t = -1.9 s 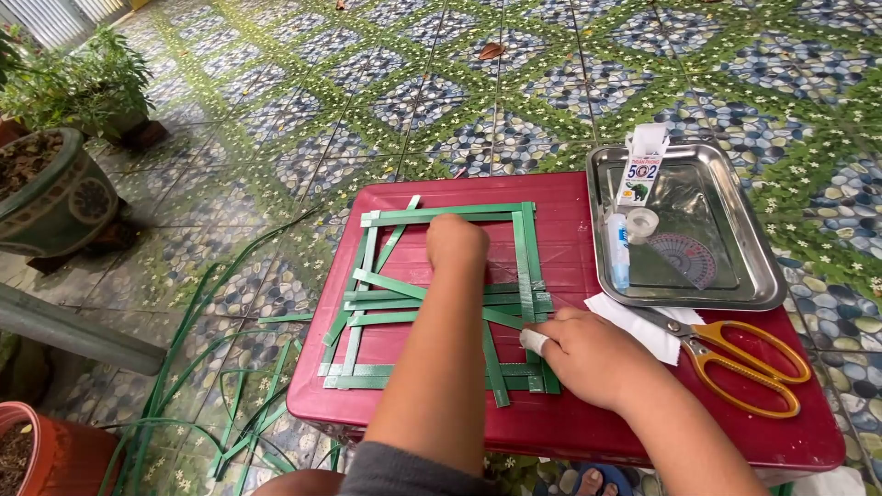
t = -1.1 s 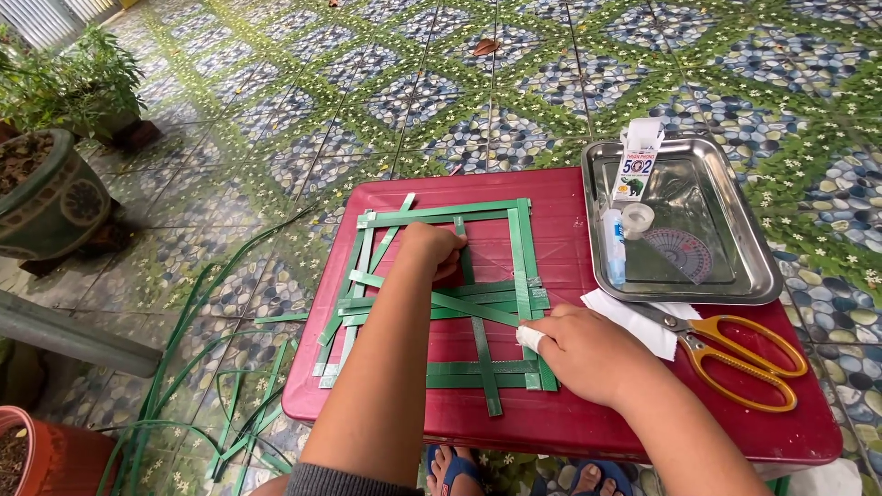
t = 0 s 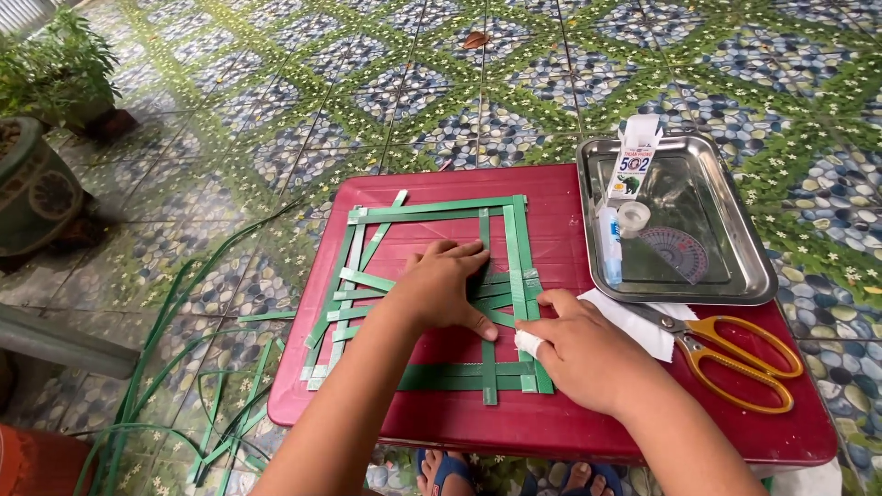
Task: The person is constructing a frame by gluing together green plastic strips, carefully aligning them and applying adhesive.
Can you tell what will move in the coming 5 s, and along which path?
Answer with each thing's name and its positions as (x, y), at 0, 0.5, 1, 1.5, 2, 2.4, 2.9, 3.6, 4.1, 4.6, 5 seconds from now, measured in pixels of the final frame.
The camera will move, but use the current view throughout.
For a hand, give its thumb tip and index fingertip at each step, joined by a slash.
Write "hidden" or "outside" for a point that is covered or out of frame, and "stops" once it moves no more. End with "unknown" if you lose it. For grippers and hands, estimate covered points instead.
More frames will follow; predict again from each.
dark green plastic strip: (487, 303) (506, 297) stops
light green plastic strip: (386, 285) (410, 276) (422, 298) (406, 318) (411, 313) (399, 335) (403, 337) (388, 337) (395, 334) (373, 326) (373, 326)
dark green strip with taped ends: (489, 280) (399, 288) (444, 281) (444, 281) (444, 281) (444, 281) (444, 281) (444, 281) (444, 281) (444, 281) (433, 282)
green plastic strip: (361, 313) (379, 310) (386, 313) (400, 314) (390, 315) (418, 311) (428, 302) (415, 300) (400, 308) (390, 304) (359, 302)
green plastic strip: (350, 332) (350, 332) (377, 326) (387, 324) (386, 323) (392, 324) (406, 317) (388, 320) (398, 321) (378, 317) (378, 317)
left hand: (495, 343)/(488, 250) (516, 336)/(509, 246) (492, 369)/(476, 314) (507, 380)/(500, 321) (508, 378)/(493, 325) (507, 377)/(490, 322) (501, 378)/(491, 320) (487, 357)/(487, 320) (506, 403)/(516, 331) (502, 406)/(513, 332) (478, 338)/(468, 280)
right hand: (543, 339)/(517, 327) (547, 340)/(515, 327) (558, 339)/(540, 322) (560, 340)/(543, 320) (554, 344)/(536, 332) (552, 340)/(532, 314) (539, 340)/(531, 311) (555, 330)/(534, 284) (554, 336)/(529, 295) (554, 331)/(528, 294) (544, 311)/(526, 273)

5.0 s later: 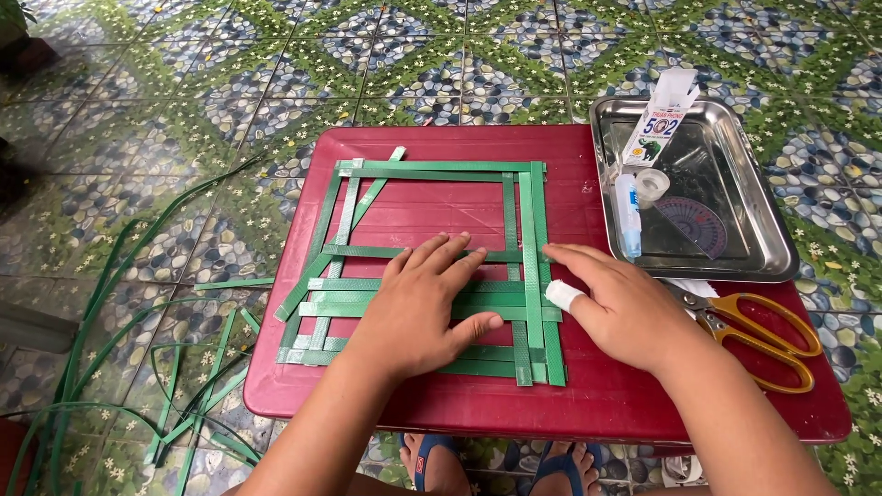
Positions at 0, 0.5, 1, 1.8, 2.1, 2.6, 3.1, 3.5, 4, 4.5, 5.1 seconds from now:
dark green strip with taped ends: (438, 254) (433, 272) (428, 268) (432, 270) stops
left hand: (502, 320)/(483, 253) (517, 354)/(497, 276) (535, 376)/(518, 268) (503, 323)/(514, 277) (497, 320)/(511, 284) (490, 327)/(504, 302) (493, 325)/(500, 299) (491, 322)/(496, 295) (488, 321)/(493, 292) stops
right hand: (570, 289)/(545, 245) (583, 313)/(546, 264) (574, 312)/(543, 267) (586, 317)/(552, 269) (587, 318)/(553, 271) (591, 315)/(557, 284) (593, 302)/(559, 277) (593, 304)/(561, 274) (592, 310)/(561, 277) (591, 312)/(560, 277) (576, 308)/(552, 273)

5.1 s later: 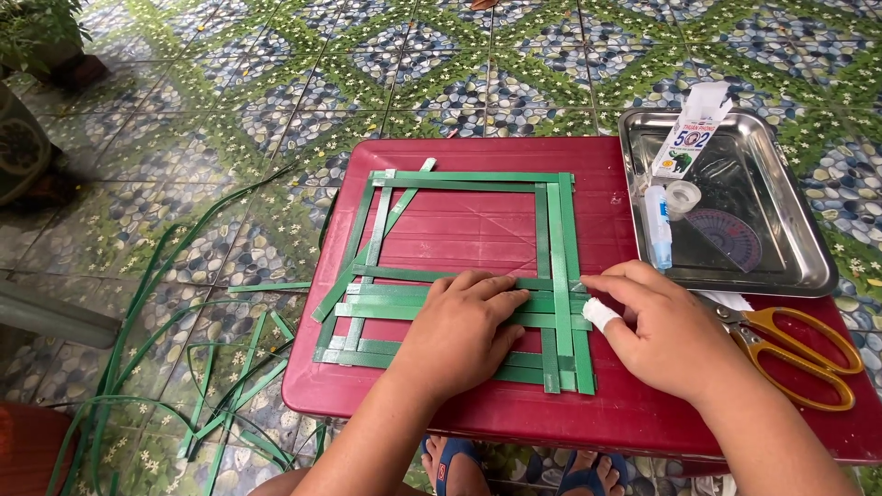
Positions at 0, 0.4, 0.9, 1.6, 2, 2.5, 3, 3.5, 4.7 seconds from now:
green plastic strip frame: (459, 274) (459, 274) (459, 274) (459, 274) (459, 274) (459, 274) (462, 279) (511, 294) (505, 291)
light green plastic strip: (415, 313) (415, 313) (415, 313) (415, 313) (415, 313) (415, 313) (415, 313) (508, 338) (507, 335)
dark green strip with taped ends: (467, 278) (467, 280) (467, 281) (467, 284) (468, 284) (467, 283) (467, 283) (511, 297) (513, 296)
green plastic strip: (419, 292) (419, 292) (419, 292) (419, 292) (419, 292) (419, 292) (419, 292) (509, 316) (511, 310)
green plastic strip: (418, 302) (418, 302) (418, 302) (418, 302) (418, 302) (418, 302) (418, 302) (508, 326) (510, 322)
green strip with white tips: (378, 238) (378, 238) (378, 238) (378, 238) (378, 238) (374, 234) (368, 235) (368, 235) (350, 244)
left hand: (521, 328)/(525, 293) (516, 327)/(517, 289) (514, 325)/(517, 289) (509, 328)/(512, 289) (508, 323)/(510, 281) (373, 263)/(364, 235) (592, 390)/(587, 324) (652, 416)/(644, 344) (348, 269)/(343, 249)
right hand: (607, 317)/(582, 282) (608, 319)/(578, 285) (606, 321)/(575, 284) (605, 322)/(574, 286) (604, 317)/(577, 283) (588, 325)/(564, 293) (686, 281)/(659, 244) (692, 272)/(670, 239) (675, 280)/(656, 248)

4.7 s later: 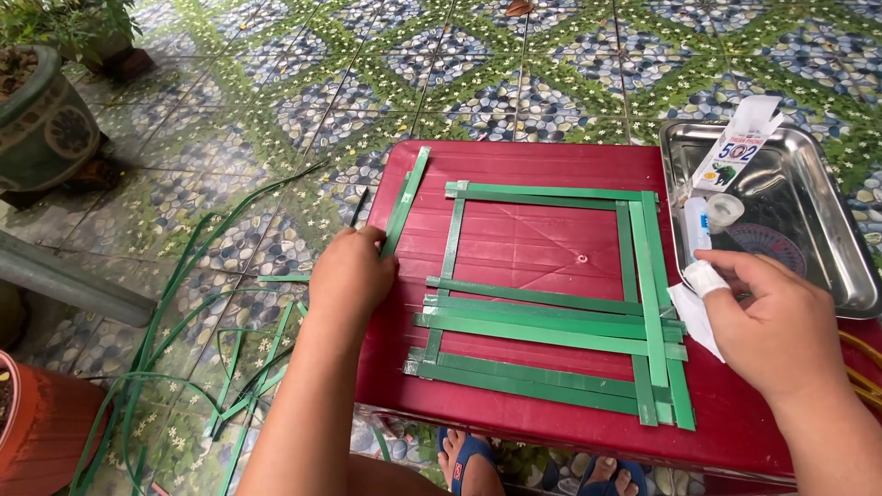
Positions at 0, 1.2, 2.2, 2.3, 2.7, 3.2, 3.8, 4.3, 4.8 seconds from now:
left hand: (388, 261)/(382, 242) (429, 314)/(414, 290) (444, 325)/(435, 285) (441, 325)/(433, 284) (437, 276)/(427, 279) (428, 271)/(418, 280) (425, 272)/(413, 280) (421, 267)/(412, 274) (416, 290)/(398, 302)
right hand: (718, 290)/(699, 257) (637, 318)/(620, 300) (697, 293)/(675, 268) (686, 293)/(668, 271) (633, 315)/(616, 286) (708, 276)/(695, 252) (701, 280)/(681, 262) (704, 284)/(676, 288) (669, 318)/(640, 317)

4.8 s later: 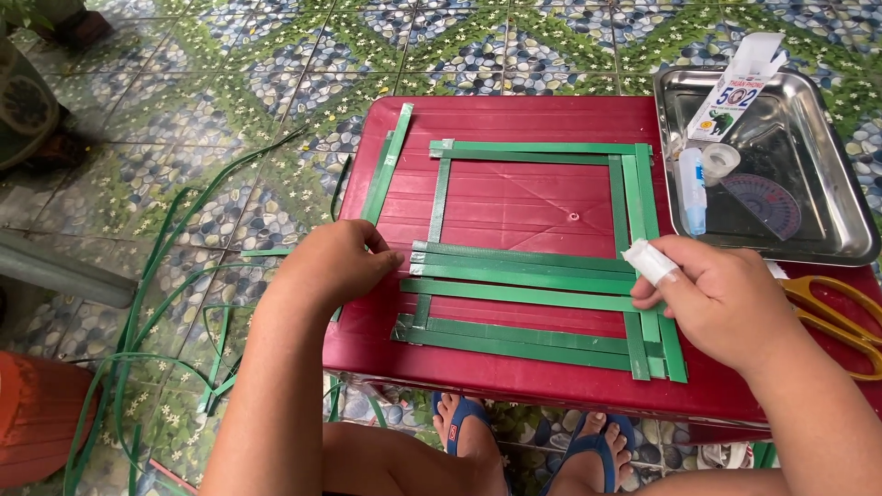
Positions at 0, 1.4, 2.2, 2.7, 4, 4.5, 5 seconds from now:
left hand: (401, 254)/(383, 268) (409, 255)/(391, 265) (409, 273)/(384, 273) (419, 290)/(394, 278) (427, 284)/(408, 255) (428, 304)/(409, 261) (436, 309)/(414, 253)
right hand: (663, 272)/(632, 272) (678, 261)/(645, 266) (637, 279)/(613, 276) (631, 276)/(610, 275) (598, 316)/(556, 273) (592, 316)/(563, 276) (595, 304)/(580, 279)

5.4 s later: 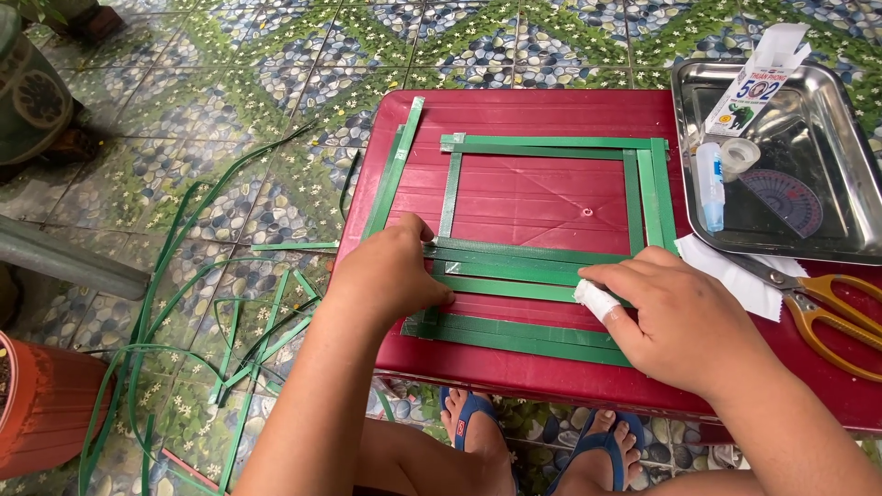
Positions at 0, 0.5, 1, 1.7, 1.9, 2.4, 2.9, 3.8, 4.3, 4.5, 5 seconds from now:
dark green strip with taped ends: (549, 254) (549, 253) (552, 253) (552, 253) (552, 253) (550, 240) (552, 240) (559, 239) (571, 235) (571, 234) (573, 242)
green plastic strip: (544, 263) (545, 265) (547, 264) (547, 264) (548, 264) (544, 255) (545, 256) (555, 255) (567, 249) (567, 248) (571, 254)
left hand: (443, 301)/(424, 241) (415, 302)/(404, 265) (429, 298)/(415, 268) (426, 299)/(406, 269) (428, 297)/(408, 267) (425, 296)/(405, 266) (421, 290)/(406, 260) (425, 257)/(424, 240) (438, 260)/(434, 232) (444, 254)/(436, 222) (454, 238)/(436, 231)
right hand: (600, 303)/(585, 278) (604, 304)/(587, 279) (606, 306)/(586, 283) (603, 310)/(584, 283) (606, 311)/(584, 283) (603, 314)/(575, 282) (602, 315)/(574, 281) (633, 280)/(609, 233) (583, 284)/(575, 245) stops

